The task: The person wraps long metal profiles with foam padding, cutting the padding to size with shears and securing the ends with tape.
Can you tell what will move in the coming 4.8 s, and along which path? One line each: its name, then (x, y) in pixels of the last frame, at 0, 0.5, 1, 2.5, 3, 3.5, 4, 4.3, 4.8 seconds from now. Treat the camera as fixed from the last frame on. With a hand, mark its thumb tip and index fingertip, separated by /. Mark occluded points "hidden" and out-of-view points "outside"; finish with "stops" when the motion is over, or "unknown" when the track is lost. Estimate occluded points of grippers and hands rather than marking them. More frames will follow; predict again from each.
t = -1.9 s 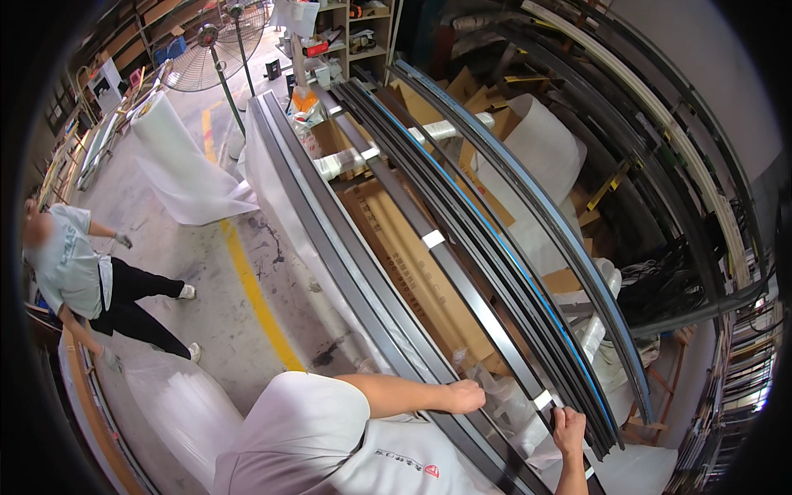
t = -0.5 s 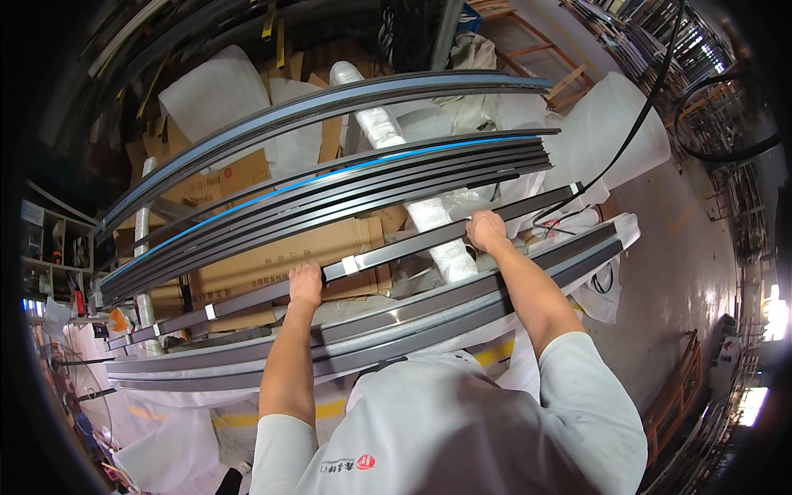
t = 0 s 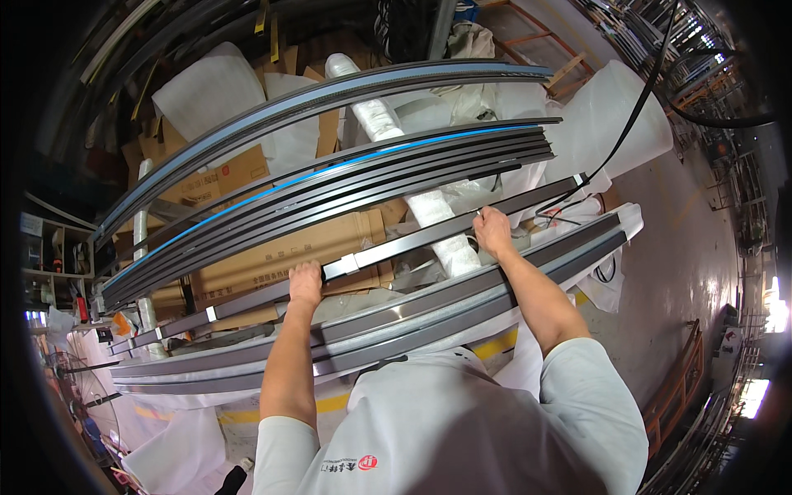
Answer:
long dark gray metal profile: (327, 272) (324, 258) (319, 258) (270, 277) (266, 279) (263, 272) (274, 271) (274, 290) (266, 299)
white tape strip: (478, 215) (475, 226) (477, 236) hidden hidden hidden hidden hidden hidden
white tape strip: (349, 264) (349, 264) (349, 264) hidden (349, 286) (362, 272) (365, 284) (367, 292) (329, 283)
left hand: (319, 280)/(315, 272) (317, 267)/(311, 267) (314, 264)/(312, 260) (353, 250)/(349, 248) (355, 261)/(356, 253) (345, 265)/(346, 256) (348, 261)/(349, 256) (342, 274)/(340, 264) (230, 306)/(221, 314)
right hand: (480, 218)/(484, 220) (478, 229)/(480, 233) (480, 245)/(483, 242) (377, 240)/(387, 236) (378, 257)/(387, 256) (387, 254)/(391, 256) (402, 265)/(402, 264) (398, 291)/(402, 283) (375, 272)/(366, 245)

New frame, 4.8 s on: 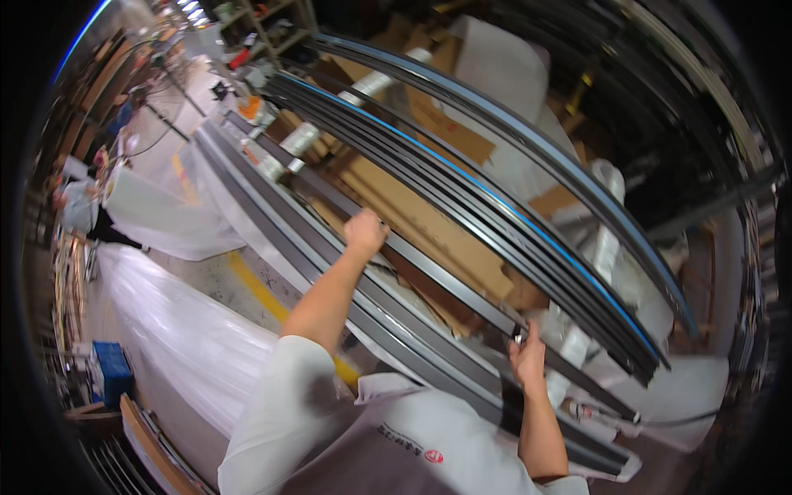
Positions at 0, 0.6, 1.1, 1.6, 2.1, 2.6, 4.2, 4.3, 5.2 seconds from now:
long dark gray metal profile: (427, 266) (380, 224) (363, 210) (366, 200) (392, 196) (362, 202) (165, 190) (165, 190) (284, 161)
white tape strip: hidden hidden hidden hidden hidden (371, 259) (202, 263) (198, 260) hidden
left hand: (388, 230)/(372, 223) (391, 220)/(393, 222) (390, 220)/(393, 222) (389, 229)/(388, 232) (404, 247)/(406, 243) (385, 269)/(380, 275) (217, 248)/(221, 249) (212, 243)/(217, 243) (253, 149)/(251, 157)
right hand: (513, 344)/(529, 323) (492, 316)/(505, 308) (487, 314)/(506, 302) (491, 295)/(515, 285) (498, 291)/(521, 283) (488, 301)/(503, 290) (196, 247)/(199, 238) (190, 263)/(188, 243) (297, 174)/(308, 183)

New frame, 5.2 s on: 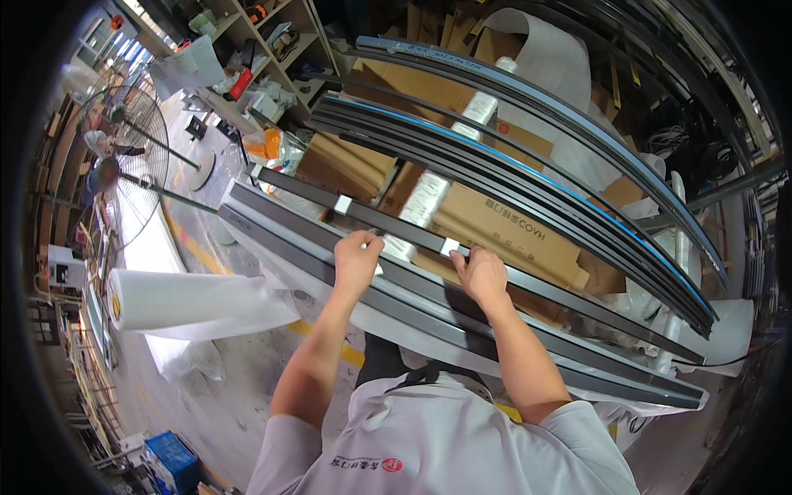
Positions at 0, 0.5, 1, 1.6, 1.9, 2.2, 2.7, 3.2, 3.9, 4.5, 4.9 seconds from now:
long dark gray metal profile: (520, 278) (473, 244) (477, 240) (499, 250) (475, 242) (477, 243) (481, 244) (481, 246) (484, 245) (479, 241) (467, 248)
white tape strip: (450, 247) (465, 237) (459, 232) hidden hidden hidden hidden hidden hidden hidden hidden
white tape strip: (343, 204) hidden hidden hidden hidden hidden hidden hidden hidden (357, 197) (359, 207)
left hand: (379, 239)/(375, 248) (373, 200)/(362, 199) (359, 196)/(358, 200) (353, 196)/(349, 198) (357, 201)/(355, 203) (353, 194)/(353, 196) (350, 196)/(347, 197) (355, 193)/(352, 197) (359, 178)/(356, 180) (360, 177)/(360, 177) (354, 183)/(354, 183)
right hand: (455, 257)/(468, 263) (467, 240)/(478, 247) (460, 237)/(465, 248) (452, 233)/(463, 233) (426, 232)/(446, 226) (426, 232)/(446, 227) (423, 232)/(444, 226) (426, 234)/(446, 228) (423, 233)/(444, 225) (424, 245)/(442, 237) (431, 256)/(439, 246)

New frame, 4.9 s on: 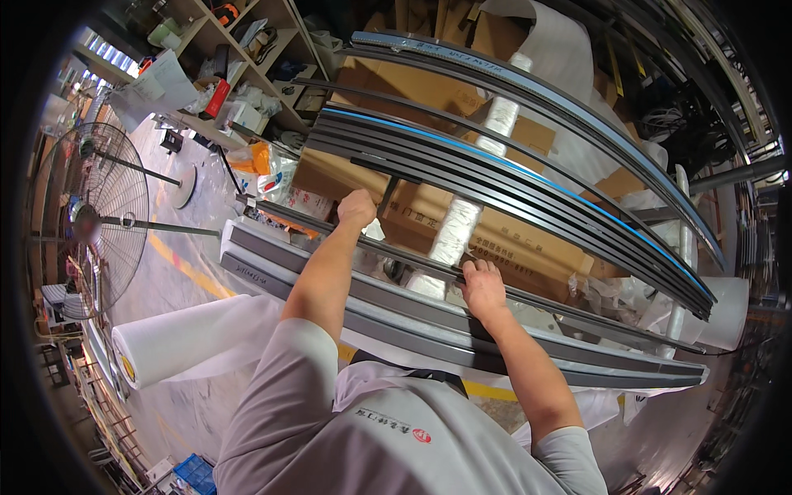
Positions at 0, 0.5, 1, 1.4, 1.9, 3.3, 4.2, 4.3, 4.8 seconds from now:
long dark gray metal profile: (514, 295) (516, 295) (510, 294) (512, 294) (515, 276) (465, 255) (485, 250) (490, 256) (524, 276)
white tape strip: hidden hidden hidden hidden hidden (512, 266) (512, 266) (512, 266) (496, 261)
white tape strip: (251, 202) hidden hidden hidden (249, 195) (227, 191) (227, 183) (231, 186) (328, 208)
left hand: (366, 206)/(364, 204) (360, 213)/(367, 211) (380, 233)/(377, 231) (374, 205)/(377, 204) (256, 200)/(261, 207) (262, 199)/(262, 203) (242, 198)/(239, 205) (240, 198)/(236, 206) (340, 217)/(352, 199)
right hand: (461, 284)/(469, 274) (462, 285)/(470, 269) (464, 287)/(472, 271) (467, 288)/(474, 272) (456, 256)/(473, 254) (405, 248)/(412, 232) (401, 231)/(411, 218) (400, 232)/(407, 219) (484, 258)/(497, 262)

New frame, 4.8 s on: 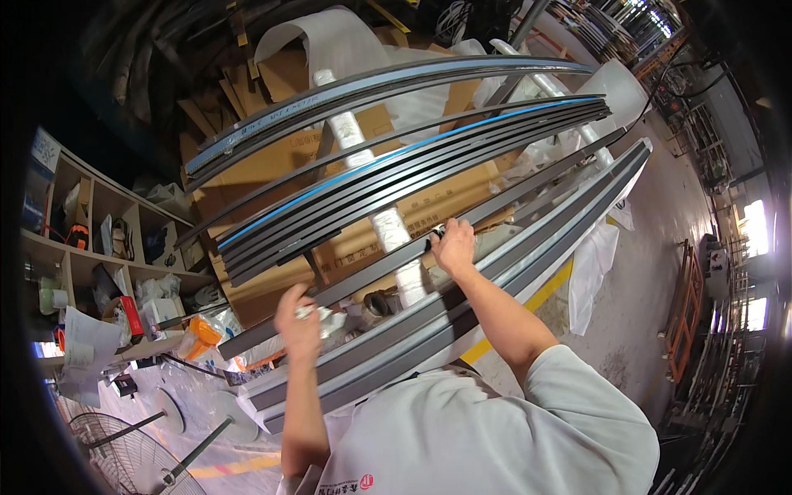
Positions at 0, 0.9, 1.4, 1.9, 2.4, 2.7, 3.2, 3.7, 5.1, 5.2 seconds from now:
long dark gray metal profile: (468, 219) (466, 209) (460, 201) (495, 193) (467, 174) (467, 174) (467, 174) (467, 174) (565, 165) (564, 165)
white tape strip: (438, 230) (437, 241) (456, 242) (479, 244) (561, 257) (599, 264) hidden hidden hidden hidden
left hand: (313, 311)/(308, 290) (377, 265)/(371, 259) (366, 257)/(361, 254) (370, 266)/(368, 261) (571, 271)/(566, 275) (591, 241)/(599, 264) (644, 230)/(647, 235) (605, 140)/(607, 153) (570, 145)/(567, 150) (571, 144)/(568, 148)
right hand: (430, 236)/(441, 229) (448, 253)/(444, 252) (444, 253)/(440, 252) (488, 262)/(499, 267) (573, 294)/(567, 279) (624, 269)/(623, 254) (662, 226)/(659, 219) (658, 193)/(658, 195) (617, 135)/(617, 136) (618, 134)/(617, 135)

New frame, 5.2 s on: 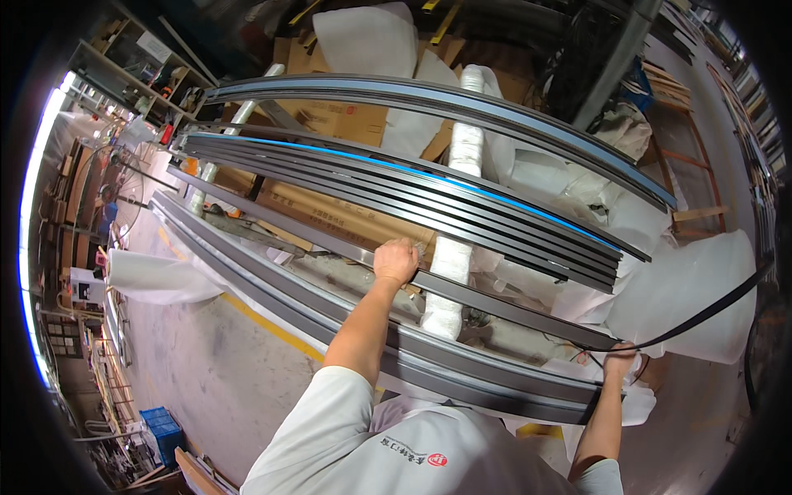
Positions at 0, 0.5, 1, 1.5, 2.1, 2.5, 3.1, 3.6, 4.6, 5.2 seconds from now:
long dark gray metal profile: (356, 252) (439, 283) (439, 280) (448, 277) (439, 273) (444, 269) (439, 269) (431, 265) (442, 278) (436, 280)
white tape strip: (618, 346) (620, 348) hidden hidden hidden hidden hidden hidden (636, 330) (642, 347)
left hand: (414, 247)/(407, 249) (419, 243)/(414, 244) (491, 300)/(494, 291) (497, 291)/(496, 285) (492, 303)/(495, 287) (493, 301)/(494, 286) (500, 297)/(500, 283) (503, 298)/(501, 288) (497, 306)/(499, 294) (491, 312)/(496, 291)
right hand: (621, 344)/(621, 344) (621, 349)/(616, 351) (602, 337)/(601, 341) (598, 333)/(600, 336) (596, 333)/(603, 336) (608, 334)/(610, 334) (610, 332)/(612, 335) (605, 333)/(611, 337) (632, 339)/(633, 335) (648, 344)/(646, 345)

